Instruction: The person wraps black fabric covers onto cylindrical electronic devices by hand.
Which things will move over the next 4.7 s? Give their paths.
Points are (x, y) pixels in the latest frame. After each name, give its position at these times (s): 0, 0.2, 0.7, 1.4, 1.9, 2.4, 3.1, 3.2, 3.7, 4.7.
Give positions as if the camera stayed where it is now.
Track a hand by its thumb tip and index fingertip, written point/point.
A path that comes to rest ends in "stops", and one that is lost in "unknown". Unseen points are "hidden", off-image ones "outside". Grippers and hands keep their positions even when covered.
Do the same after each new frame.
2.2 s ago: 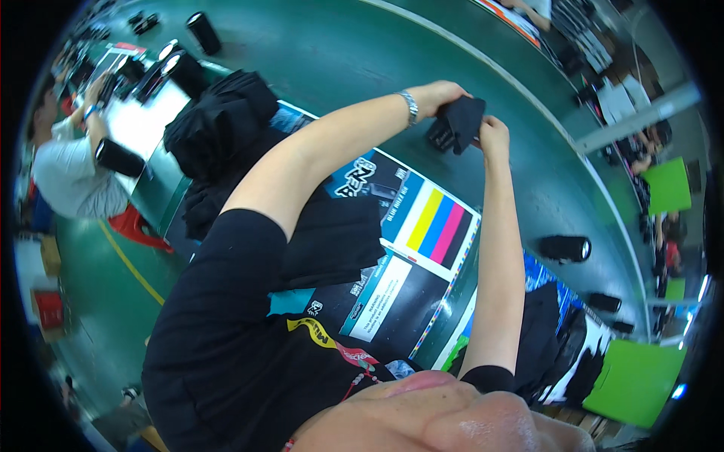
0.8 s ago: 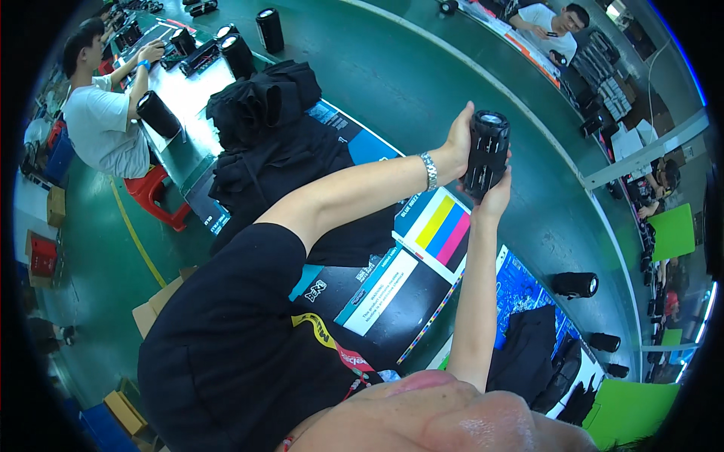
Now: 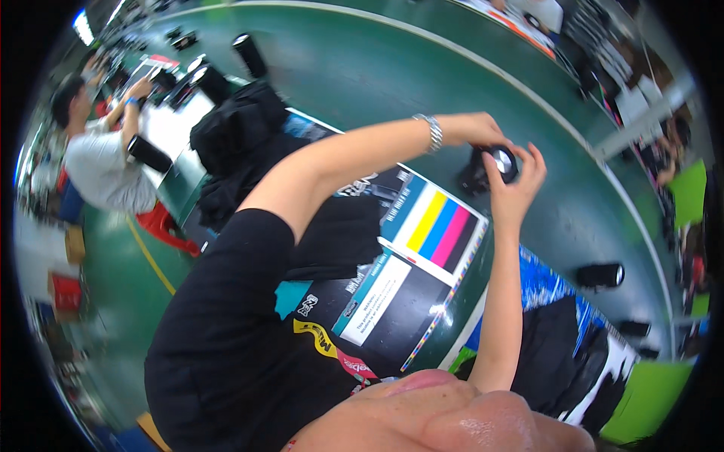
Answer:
black cylindrical speaker: (489, 168) (499, 173) (518, 189) (518, 194) (510, 226) stops
black fabric cover: (489, 162) (502, 167) (532, 182) (517, 198) (508, 227) stops
black fabric cover: hidden hidden hidden hidden hidden (337, 243) (362, 159) (370, 165) (405, 191) (384, 186)
black fabric cover: hidden hidden hidden hidden hidden hidden (410, 213) (418, 224) (388, 244) (383, 239)
left hand: (510, 145)/(503, 149) (512, 148)/(503, 152) (528, 168)/(525, 161) (509, 150)/(520, 176) (405, 124)/(413, 122) (334, 229)/(332, 213) (353, 136)/(360, 143) (358, 140)/(360, 144) (381, 176)/(393, 182) (375, 167)/(384, 171)
right hand: (487, 156)/(518, 148) (495, 163)/(520, 160) (513, 175)/(513, 163) (529, 177)/(520, 173) (568, 215)/(556, 209) (354, 227)/(359, 216) (430, 192)/(429, 176) (439, 192)/(439, 175) (408, 186)/(414, 176) (402, 183)/(408, 176)

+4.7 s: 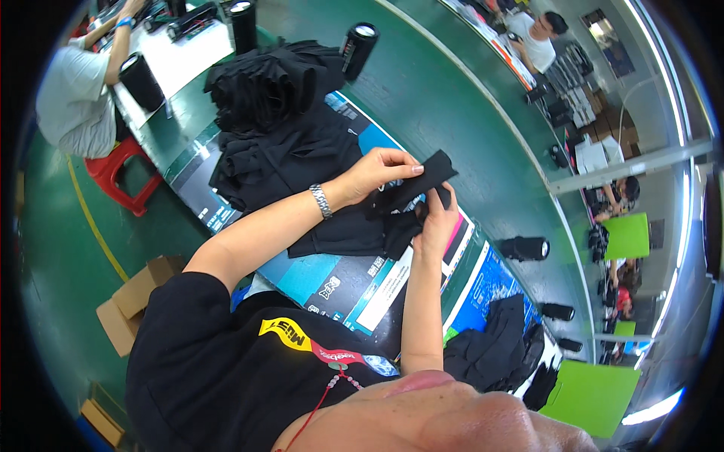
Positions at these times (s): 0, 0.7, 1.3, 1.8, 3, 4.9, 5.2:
black cylindrical speaker: (358, 51) (358, 51) (358, 51) (358, 51) (452, 154) (477, 152) (483, 163)
black fabric cover: (416, 183) (422, 165) (393, 74) (416, 75) (446, 141) (473, 153) (474, 149)
black fabric cover: (403, 229) (420, 218) (402, 128) (407, 116) (445, 197) (462, 204) (459, 205)
left hand: (417, 166)/(421, 171) (429, 139)/(434, 142) (391, 52)/(389, 54) (414, 56)/(414, 58) (463, 124)/(461, 132) (436, 110)/(459, 123) (489, 120)/(492, 124)
right hand: (431, 183)/(435, 179) (438, 162)/(444, 158) (417, 77)/(419, 76) (441, 74)/(438, 74) (464, 150)/(458, 154) (478, 160)/(488, 166) (468, 159)/(492, 149)

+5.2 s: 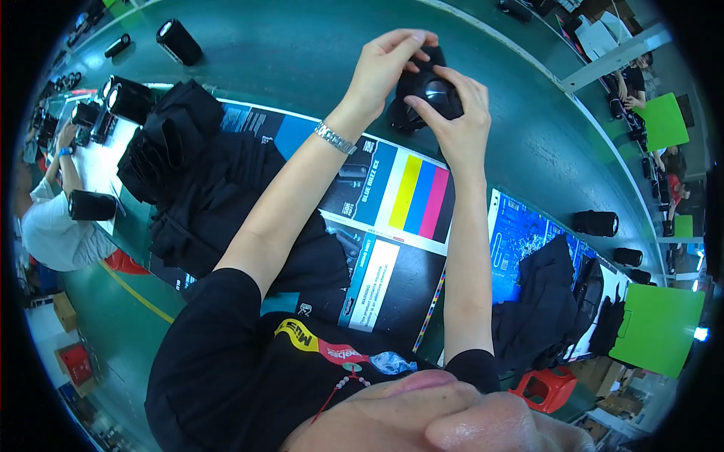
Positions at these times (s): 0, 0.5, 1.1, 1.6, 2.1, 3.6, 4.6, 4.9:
black cylindrical speaker: (423, 104) (426, 106) (452, 120) (466, 120) (467, 131) (561, 214) stops
black fabric cover: (423, 81) (434, 99) (503, 124) (477, 128) (471, 139) (557, 213) stops
black fabric cover: (433, 161) (430, 163) (490, 178) (487, 89) hidden (388, 204) (394, 230) (380, 253)
black fabric cover: hidden hidden hidden hidden hidden (383, 156) (390, 170) (368, 178)
left hand: (416, 37)/(428, 38) (430, 60)/(416, 65) (459, 76)/(459, 62) (447, 61)/(470, 83) (447, 78)/(465, 100) (363, 138)/(370, 134) (377, 134)/(391, 138) (367, 158)/(367, 143)
right hand: (414, 102)/(441, 73) (421, 91)/(447, 82) (475, 125)/(482, 106) (477, 74)/(468, 79) (490, 96)/(475, 100) (409, 168)/(407, 158) (416, 162)/(407, 154) (388, 179)/(385, 166)

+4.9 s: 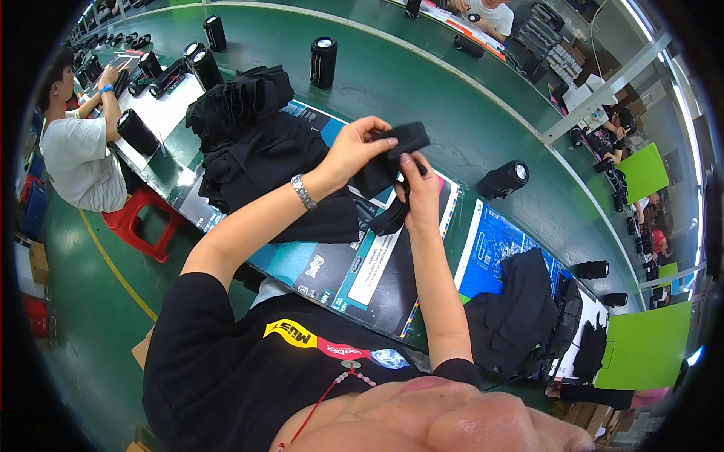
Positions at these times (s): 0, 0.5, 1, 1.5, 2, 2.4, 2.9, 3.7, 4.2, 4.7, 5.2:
black cylindrical speaker: (324, 62) (324, 62) (324, 62) (324, 62) (324, 62) (324, 62) (403, 104) (423, 115) (431, 127) (441, 126) (444, 125)
black fabric cover: (390, 216) (385, 227) (371, 147) (348, 104) (417, 143) (423, 153) (414, 161) (424, 169) (428, 173) (419, 185) (421, 187)
black fabric cover: (390, 156) (360, 169) (332, 89) (340, 60) (401, 98) (399, 100) (395, 115) (416, 122) (419, 135) (423, 139) (430, 124)
left hand: (393, 140)/(393, 133) (354, 125)/(366, 138) (325, 56)/(332, 60) (330, 49)/(334, 50) (389, 81)/(390, 86) (392, 83)/(391, 95) (407, 81)/(410, 95) (410, 110)/(414, 118) (404, 129)/(405, 134) (410, 114)/(418, 124) (399, 83)/(408, 93)
right hand: (405, 156)/(402, 151) (388, 163)/(377, 150) (357, 87)/(350, 86) (362, 53)/(366, 54) (422, 89)/(420, 95) (419, 108)/(417, 112) (414, 109)/(415, 115) (435, 127)/(435, 132) (435, 139)/(435, 144) (446, 140)/(447, 140) (418, 151)/(435, 141)

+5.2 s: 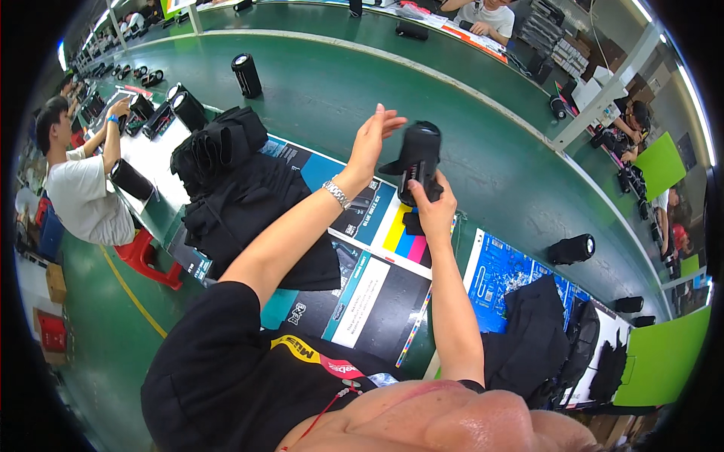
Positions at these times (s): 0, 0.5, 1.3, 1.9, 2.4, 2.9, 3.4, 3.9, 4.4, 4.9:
black cylindrical speaker: (420, 163) (392, 181) (400, 186) (393, 179) (432, 133) (430, 152) (456, 157) (467, 163) (483, 166) (500, 179)
black fabric cover: (414, 223) (394, 243) (396, 244) (397, 243) (454, 200) (457, 137) (460, 171) (448, 207) (454, 214) (468, 213)
black fabric cover: (420, 150) (390, 165) (387, 177) (374, 175) (403, 121) (432, 146) (477, 143) (480, 154) (500, 151) (519, 168)
left hand: (379, 109)/(394, 117) (363, 119)/(405, 145) (375, 155)/(417, 165) (371, 159)/(407, 164) (352, 134)/(386, 136) (416, 98)/(424, 100) (447, 127)/(443, 134) (457, 139)/(456, 142) (472, 138)/(468, 134) (483, 156)/(483, 153)
right hand: (408, 183)/(428, 169) (398, 194)/(407, 170) (443, 178)/(419, 175) (435, 175)/(414, 176) (441, 134)/(476, 130) (419, 154)/(441, 128) (433, 158)/(464, 148) (449, 169)/(458, 157) (463, 163)/(468, 164) (471, 168)/(478, 168)

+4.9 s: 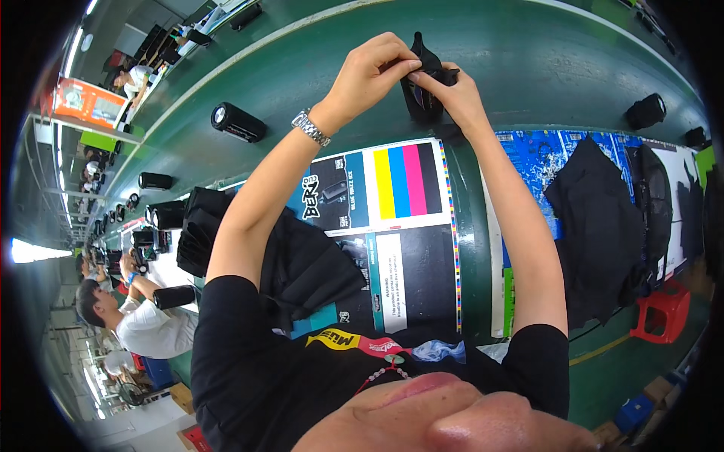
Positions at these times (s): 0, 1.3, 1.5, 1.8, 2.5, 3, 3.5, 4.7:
black cylindrical speaker: (423, 94) (455, 127) stops
black fabric cover: (450, 127) (523, 115) (468, 159) (370, 187) (348, 172) (364, 170) (357, 171) (346, 69)
black fabric cover: (424, 71) (452, 132) stops
left hand: (412, 64)/(411, 60) (386, 80)/(400, 81) (349, 126)/(370, 122) (368, 169)/(371, 157) (340, 159)/(342, 152) (346, 160)/(346, 152) (324, 148)/(338, 144) (313, 72)/(320, 80)
right hand: (417, 81)/(431, 72) (565, 71)/(543, 79) (508, 72)/(477, 96) (364, 138)/(372, 137) (367, 149)/(353, 150) (370, 166)/(357, 156) (367, 135)/(352, 135) (356, 59)/(352, 62)

